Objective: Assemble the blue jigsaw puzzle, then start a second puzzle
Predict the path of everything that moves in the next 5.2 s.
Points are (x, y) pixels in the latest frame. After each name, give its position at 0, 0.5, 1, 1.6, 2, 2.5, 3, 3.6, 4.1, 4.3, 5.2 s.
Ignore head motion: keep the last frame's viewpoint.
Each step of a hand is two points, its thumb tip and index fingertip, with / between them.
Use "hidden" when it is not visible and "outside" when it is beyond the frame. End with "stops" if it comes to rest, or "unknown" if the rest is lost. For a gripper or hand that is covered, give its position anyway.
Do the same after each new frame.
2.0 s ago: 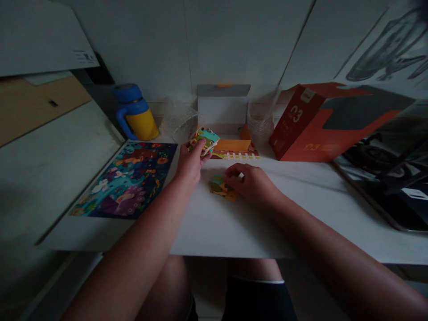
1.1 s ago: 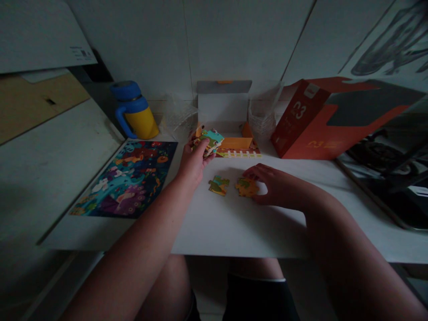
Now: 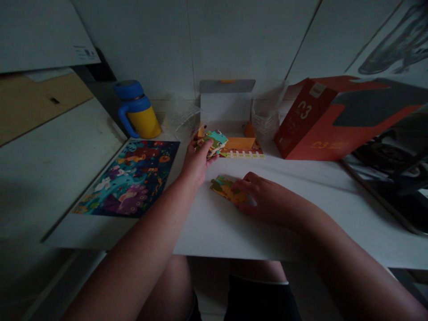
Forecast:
stack of puzzle pieces: (215, 144) (216, 144) (231, 158) (228, 159) (227, 152) (208, 141) (206, 139) (199, 136) (201, 138) stops
yellow corner puzzle piece: (238, 196) (234, 189) (238, 187) (238, 187) (238, 187) (238, 187) (238, 187) (238, 187) (238, 187) (238, 187) hidden
teal and olive puzzle piece: (217, 140) (219, 140) (238, 157) (243, 163) (251, 155) (238, 169) (217, 167) (212, 164) (217, 161) (215, 165) (203, 187)
blue and orange puzzle piece: hidden hidden hidden hidden (231, 151) (210, 138) (208, 135) (200, 130) (202, 132) stops
left hand: (214, 140)/(207, 139) (216, 139)/(207, 141) (238, 157)/(228, 150) (239, 158)/(231, 152) (227, 145)/(220, 145) (205, 133)/(203, 136) (201, 132)/(200, 135) (192, 126)/(193, 132) (195, 129)/(195, 132) stops
right hand: (239, 205)/(231, 190) (242, 196)/(229, 191) (244, 168)/(252, 150) (244, 167)/(256, 162) (255, 158)/(261, 149) (242, 166)/(251, 169) (221, 169)/(222, 154) (216, 171)/(217, 157) (218, 171)/(222, 155) (218, 170)/(222, 157) (217, 193)/(216, 175)

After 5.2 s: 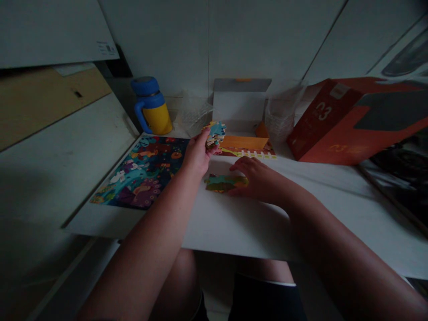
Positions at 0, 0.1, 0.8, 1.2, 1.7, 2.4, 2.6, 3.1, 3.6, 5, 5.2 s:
stack of puzzle pieces: (215, 136) (216, 135) (215, 137) (215, 136) (216, 136) (229, 142) (232, 148) (232, 149) (229, 148) (230, 144) (230, 144)
yellow corner puzzle piece: hidden hidden (252, 189) (247, 189) (246, 189) (273, 186) stops
green and yellow puzzle piece: (235, 183) (236, 184) (240, 188) (235, 187) (235, 187) (260, 182) stops
teal and olive puzzle piece: (217, 183) (217, 183) (217, 183) (217, 183) (218, 185) (234, 179) stops
blue and orange puzzle piece: (217, 130) (217, 130) (217, 130) (217, 130) (218, 131) (233, 141) (240, 148) (241, 147) (244, 147) (257, 154) (256, 154)
left hand: (210, 126)/(208, 130) (210, 126)/(209, 129) (209, 127)/(209, 130) (211, 127)/(210, 131) (211, 127)/(210, 132) (229, 135)/(223, 136) (237, 141)/(229, 141) (236, 138)/(234, 143) (239, 141)/(230, 142) (231, 137)/(221, 139) (231, 137)/(222, 137)
right hand: (228, 191)/(228, 173) (234, 196)/(232, 180) (243, 199)/(242, 186) (236, 196)/(238, 184) (234, 196)/(235, 184) (242, 155)/(249, 140) (239, 158)/(246, 143) (240, 157)/(250, 144) (246, 149)/(253, 150) (266, 151)/(262, 148) (266, 152)/(261, 149)

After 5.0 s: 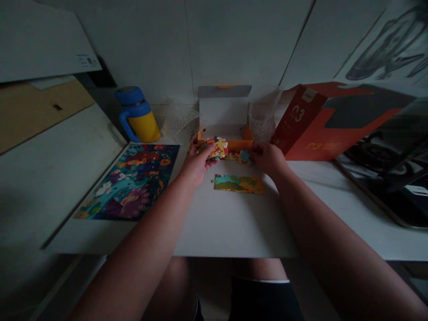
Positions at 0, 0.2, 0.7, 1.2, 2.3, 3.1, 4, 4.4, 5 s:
orange patterned puzzle piece: (220, 145) (220, 145) (222, 146) (226, 150) (225, 157) (226, 157) (231, 157) stops
red, teal and cream puzzle piece: hidden hidden hidden hidden (212, 142) (212, 142) (217, 144) (227, 150) (230, 151)
left hand: (217, 142)/(208, 144) (216, 143)/(208, 143) (218, 143)/(210, 145) (224, 146)/(214, 145) (207, 138)/(202, 141) (207, 138)/(201, 141) (214, 140)/(207, 143) (226, 149)/(215, 147) (226, 150)/(214, 147)
right hand: (252, 153)/(249, 151) (252, 153)/(248, 151) (247, 151)/(245, 151) (228, 154)/(234, 155) (236, 154)/(233, 150) (228, 164)/(227, 160) (226, 164)/(230, 160) (224, 159)/(234, 157) (226, 156)/(234, 161)

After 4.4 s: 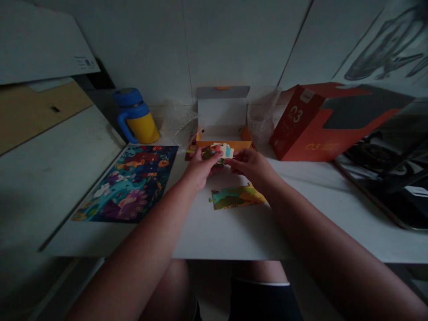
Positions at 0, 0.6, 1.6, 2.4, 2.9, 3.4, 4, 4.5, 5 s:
stack of puzzle pieces: (218, 153) (215, 153) (214, 149) (214, 149) (214, 150) (217, 152) (214, 153) (203, 147) (207, 150)
red, teal and cream puzzle piece: (225, 152) (228, 152) (259, 159) (240, 173) (232, 173) stops
teal, cream and green puzzle piece: hidden hidden (219, 147) (219, 147) (220, 147) (225, 150) (230, 150) (218, 175) (218, 175)
left hand: (224, 150)/(214, 148) (224, 151)/(212, 148) (217, 147)/(207, 145) (217, 147)/(207, 144) (218, 148)/(208, 145) (223, 151)/(211, 147) (223, 152)/(211, 147) (206, 144)/(196, 144) (212, 147)/(202, 145)
right hand: (222, 160)/(233, 158) (225, 157)/(233, 162) (266, 153)/(259, 153) (239, 171)/(245, 169) (237, 168)/(237, 170) (226, 155)/(234, 160) (233, 151)/(237, 154) (229, 165)/(227, 164) (235, 182)/(240, 174)

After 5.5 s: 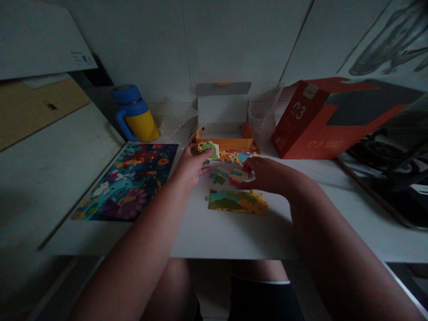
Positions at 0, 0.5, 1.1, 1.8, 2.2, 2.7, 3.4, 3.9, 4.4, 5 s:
stack of puzzle pieces: (209, 151) (212, 156) (216, 158) (217, 158) (217, 159) (217, 158) (217, 157) (217, 158) (216, 157) (207, 144)
red, teal and cream puzzle piece: (237, 177) (234, 176) (236, 178) (235, 179) (237, 179) (236, 179) (234, 178) (237, 176) (239, 176) (212, 175)
green and cream puzzle piece: (211, 150) (215, 156) (219, 158) (220, 158) (220, 159) (220, 157) (220, 157) (221, 158) (219, 157) (209, 143)
left hand: (216, 149)/(204, 145) (219, 153)/(208, 150) (224, 155)/(212, 152) (225, 155)/(213, 152) (223, 156)/(213, 153) (224, 155)/(212, 152) (222, 155)/(213, 152) (224, 156)/(215, 153) (224, 154)/(214, 152) (211, 141)/(202, 141)
right hand: (239, 187)/(244, 177) (234, 182)/(240, 178) (239, 186)/(240, 178) (235, 184)/(229, 177) (237, 185)/(231, 176) (232, 181)/(229, 177) (238, 185)/(237, 176) (237, 188)/(238, 173) (239, 181)/(237, 173) (218, 169)/(217, 168)

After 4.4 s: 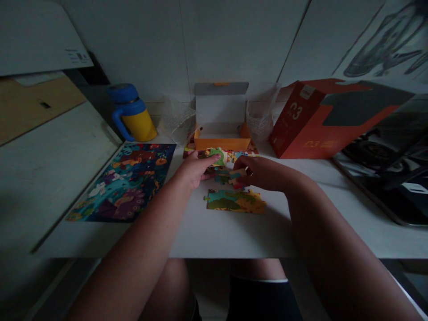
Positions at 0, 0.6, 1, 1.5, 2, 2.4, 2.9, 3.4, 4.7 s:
stack of puzzle pieces: (214, 157) (205, 144) (205, 145) (203, 145) (205, 146) (207, 147) (215, 150) stops
red, teal and cream puzzle piece: (237, 176) (210, 174) (206, 176) (206, 176) (205, 177) (212, 175) stops
teal, cream and green puzzle piece: (222, 177) (223, 179) (223, 176) (244, 176) stops
green and cream puzzle piece: (217, 157) (208, 143) (207, 144) (205, 144) (207, 145) (210, 146) (222, 150) (222, 152) (256, 176)
left hand: (223, 154)/(213, 152) (210, 141)/(201, 140) (207, 141)/(199, 142) (208, 141)/(198, 144) (210, 142)/(200, 142) (213, 144)/(204, 142) (224, 149)/(211, 144) (223, 145)/(212, 145) (217, 145)/(208, 144)
right hand: (237, 181)/(235, 172) (216, 169)/(215, 168) (224, 182)/(220, 168) (249, 180)/(243, 172) (215, 182)/(207, 183) (224, 164)/(221, 163) (225, 154)/(232, 156) (226, 153)/(231, 156) (256, 170)/(257, 174)

